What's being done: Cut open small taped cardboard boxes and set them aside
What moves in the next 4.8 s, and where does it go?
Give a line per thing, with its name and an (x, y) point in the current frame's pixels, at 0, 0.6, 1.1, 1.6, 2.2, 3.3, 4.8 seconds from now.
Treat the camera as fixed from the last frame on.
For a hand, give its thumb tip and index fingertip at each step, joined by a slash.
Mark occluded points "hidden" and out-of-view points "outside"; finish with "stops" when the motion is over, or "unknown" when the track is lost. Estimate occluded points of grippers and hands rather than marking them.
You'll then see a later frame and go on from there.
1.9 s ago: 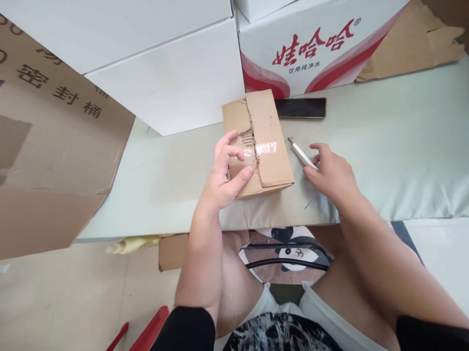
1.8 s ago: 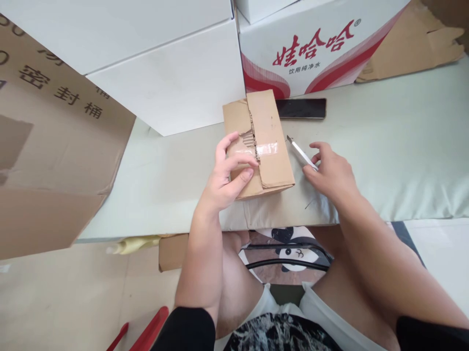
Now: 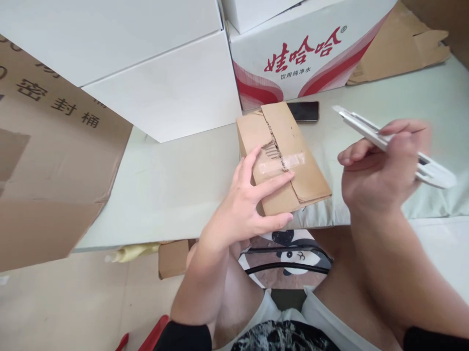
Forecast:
small cardboard box with torn top: (282, 159) (278, 156) (279, 156) (279, 156) (279, 155) (274, 152) (264, 189)
white utility knife: (396, 148) (347, 199) (350, 203) (342, 202) (348, 206) (414, 194) hidden
left hand: (290, 219)/(292, 178) (296, 218)/(299, 180) (295, 217)/(300, 181) (293, 216)/(299, 182) (293, 217)/(297, 184) (267, 210)/(247, 157) (180, 162)/(196, 166)
right hand: (387, 133)/(383, 137) (305, 178)/(305, 172) (304, 174)/(306, 176) (301, 176)/(301, 177) (303, 181)/(303, 187) (373, 175)/(381, 185) unknown

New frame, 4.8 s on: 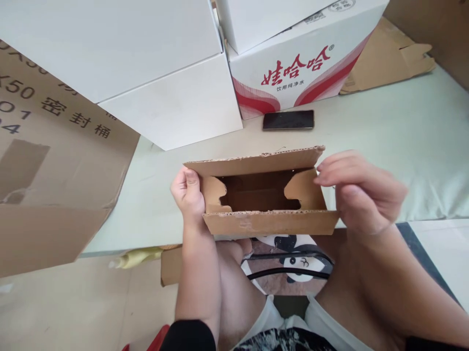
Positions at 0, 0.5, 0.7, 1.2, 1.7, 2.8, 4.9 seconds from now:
small cardboard box with torn top: (262, 193) (267, 175) (265, 174) (266, 177) (271, 174) (234, 164) (284, 149)
left hand: (185, 168)/(199, 172) (203, 163)/(205, 165) (194, 173)/(230, 182) (204, 178)/(240, 198) (181, 194)/(217, 196) (173, 167)/(183, 166) (243, 187)/(243, 156)

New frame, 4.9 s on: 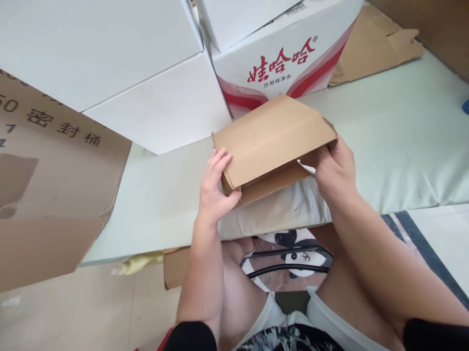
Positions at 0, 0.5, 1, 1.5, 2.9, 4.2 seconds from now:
small cardboard box with torn top: (273, 146) (284, 138) (290, 138) (281, 143) (232, 159) (252, 173)
left hand: (235, 187)/(231, 156) (243, 205)/(255, 180) (232, 176)/(229, 170) (192, 162)/(196, 160) (185, 165)/(178, 164) (203, 166)/(195, 165)
right hand: (316, 137)/(309, 132) (321, 151)/(322, 139) (314, 150)/(323, 143) (332, 139)/(328, 135) (311, 143)/(320, 142) (324, 131)/(321, 142)

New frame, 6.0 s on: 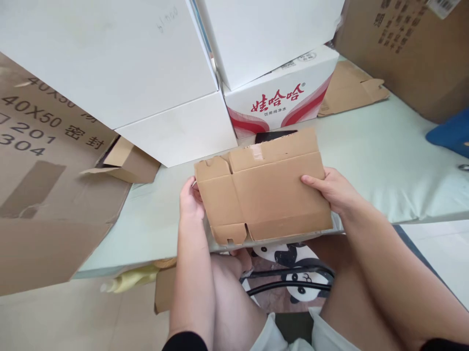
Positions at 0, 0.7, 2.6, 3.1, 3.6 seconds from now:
small cardboard box with torn top: (264, 187) (425, 146) (344, 97) stops
right hand: (300, 176)/(297, 173) (427, 189)/(454, 190) (281, 148)/(277, 136) (276, 147)/(272, 136) (253, 195)/(257, 196)

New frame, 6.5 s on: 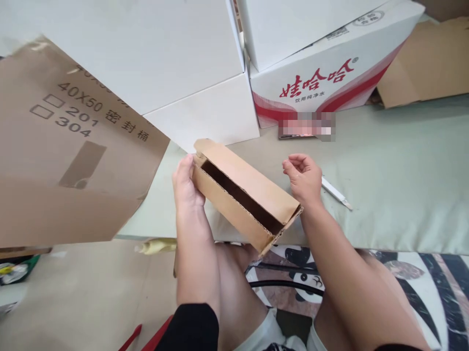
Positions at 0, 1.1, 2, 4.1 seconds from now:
small taped cardboard box: (245, 195) (211, 204) (238, 190) (267, 158)
left hand: (188, 150)/(191, 164) (187, 172)/(203, 160) (216, 167)/(218, 163) (231, 159)/(261, 169)
right hand: (282, 159)/(287, 158) (281, 253)/(260, 269) (290, 177)/(288, 176) (290, 177)/(290, 153)

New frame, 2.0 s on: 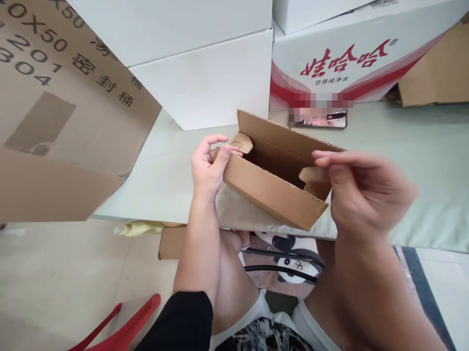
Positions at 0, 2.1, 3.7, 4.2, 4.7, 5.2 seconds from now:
white utility knife: hidden hidden (332, 175) (388, 146) (413, 201) (378, 193)
small taped cardboard box: (277, 171) (291, 140) (285, 159) (288, 160) (299, 162) (293, 162)
left hand: (232, 144)/(228, 141) (239, 140)/(268, 156) (278, 168)/(281, 156) (279, 169)/(285, 155) (303, 181)/(290, 147) (302, 176)/(297, 157)
right hand: (327, 163)/(325, 162) (320, 164)/(316, 138) (345, 158)/(339, 166) (365, 150)/(379, 148) (358, 175)/(337, 161) (322, 170)/(326, 166)

